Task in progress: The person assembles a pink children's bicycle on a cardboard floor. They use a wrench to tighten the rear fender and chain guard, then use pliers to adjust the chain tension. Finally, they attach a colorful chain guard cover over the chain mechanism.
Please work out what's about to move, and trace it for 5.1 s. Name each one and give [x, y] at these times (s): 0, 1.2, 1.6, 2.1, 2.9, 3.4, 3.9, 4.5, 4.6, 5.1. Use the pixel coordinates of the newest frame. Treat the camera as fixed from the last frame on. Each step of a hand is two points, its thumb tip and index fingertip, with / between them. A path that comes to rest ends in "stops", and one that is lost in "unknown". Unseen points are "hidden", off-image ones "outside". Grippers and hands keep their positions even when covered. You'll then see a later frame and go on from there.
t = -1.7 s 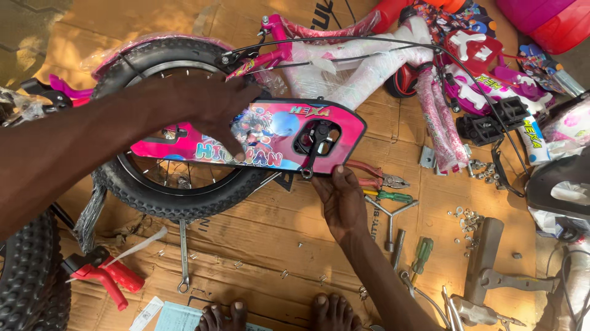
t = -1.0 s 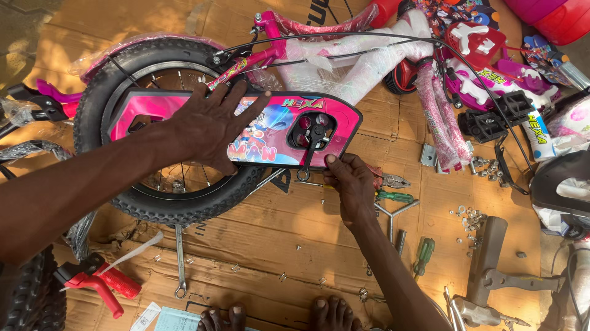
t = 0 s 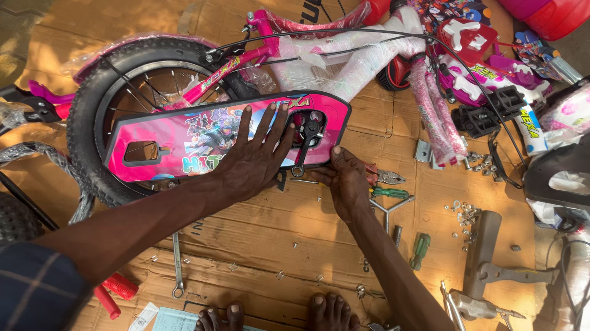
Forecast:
pink printed chain guard cover: [230, 137] [242, 91] [242, 93] [241, 93] [243, 93] [246, 94] [249, 93] [257, 90] [260, 91] [272, 92]
pink children's bicycle: [263, 74] [262, 57] [261, 58] [260, 60] [260, 60] [264, 60] [267, 59] [276, 56] [279, 55] [293, 56]
left hand: [283, 186]/[291, 124] [297, 120]/[300, 75] [294, 122]/[299, 77] [294, 117]/[298, 78] [297, 113]/[299, 78] [301, 113]/[304, 79] [303, 115]/[307, 77] [314, 107]/[317, 73] [316, 107]/[319, 73] [329, 108]/[332, 73]
right hand: [336, 144]/[320, 150] [312, 207]/[315, 198] [312, 206]/[311, 200] [337, 134]/[339, 129] [331, 124]/[333, 120] [335, 122]/[338, 120] [340, 122]/[345, 119] [348, 118]/[354, 120] [352, 117]/[358, 121] [365, 118]/[370, 120]

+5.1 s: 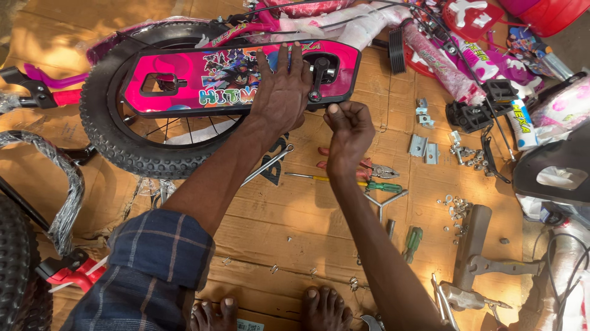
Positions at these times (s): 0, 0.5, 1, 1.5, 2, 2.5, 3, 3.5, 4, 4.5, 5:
pink printed chain guard cover: [242, 78] [262, 79] [274, 81] [292, 80] [320, 85] [343, 95] [370, 109] [392, 129] [447, 160] [477, 180] [513, 208]
pink children's bicycle: [261, 41] [281, 42] [294, 46] [313, 45] [342, 50] [366, 61] [394, 75] [418, 96] [475, 129] [505, 151] [543, 180]
small metal screw: hidden [350, 107] [363, 110] [380, 106] [409, 113] hidden hidden hidden [548, 204] stops
yellow-shaft screwdriver with green handle: [329, 179] [329, 179] [329, 179] [329, 179] [329, 179] [329, 179] [329, 179] [329, 179] [522, 248] [570, 280] outside
left hand: [300, 95]/[302, 60] [321, 95]/[323, 62] [333, 100]/[334, 66] [349, 97]/[350, 63] [374, 103]/[377, 69] [397, 112]/[401, 79] [422, 125]/[427, 93] [445, 146]/[450, 112] [515, 196]/[510, 129] [542, 210]/[564, 171] [583, 239]/outside
right hand: [333, 105]/[339, 108] [352, 110]/[358, 110] [365, 114]/[369, 111] [383, 105]/[383, 115] [412, 115]/[414, 117] [438, 126]/[431, 134] [464, 139]/[451, 149] [485, 158]/[472, 165] [514, 256]/[523, 240] [570, 275]/[573, 265] outside

